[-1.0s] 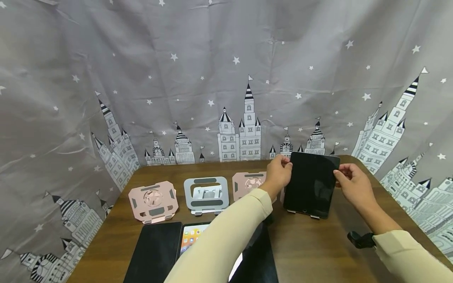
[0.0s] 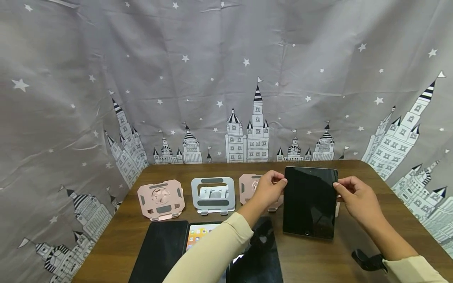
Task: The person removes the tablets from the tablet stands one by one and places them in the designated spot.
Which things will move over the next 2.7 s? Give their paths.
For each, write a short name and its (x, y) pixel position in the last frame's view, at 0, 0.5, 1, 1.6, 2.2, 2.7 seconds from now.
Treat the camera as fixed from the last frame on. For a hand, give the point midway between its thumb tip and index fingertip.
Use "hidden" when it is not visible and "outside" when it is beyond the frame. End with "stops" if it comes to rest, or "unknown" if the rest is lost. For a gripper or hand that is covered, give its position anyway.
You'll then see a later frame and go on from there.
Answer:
black tablet: (310, 202) (306, 222) (305, 237) (307, 249) (308, 257) (306, 257)
left hand: (288, 181) (280, 198) (277, 211) (276, 225) (274, 232) (275, 233)
right hand: (338, 184) (327, 198) (323, 210) (323, 225) (323, 233) (323, 234)

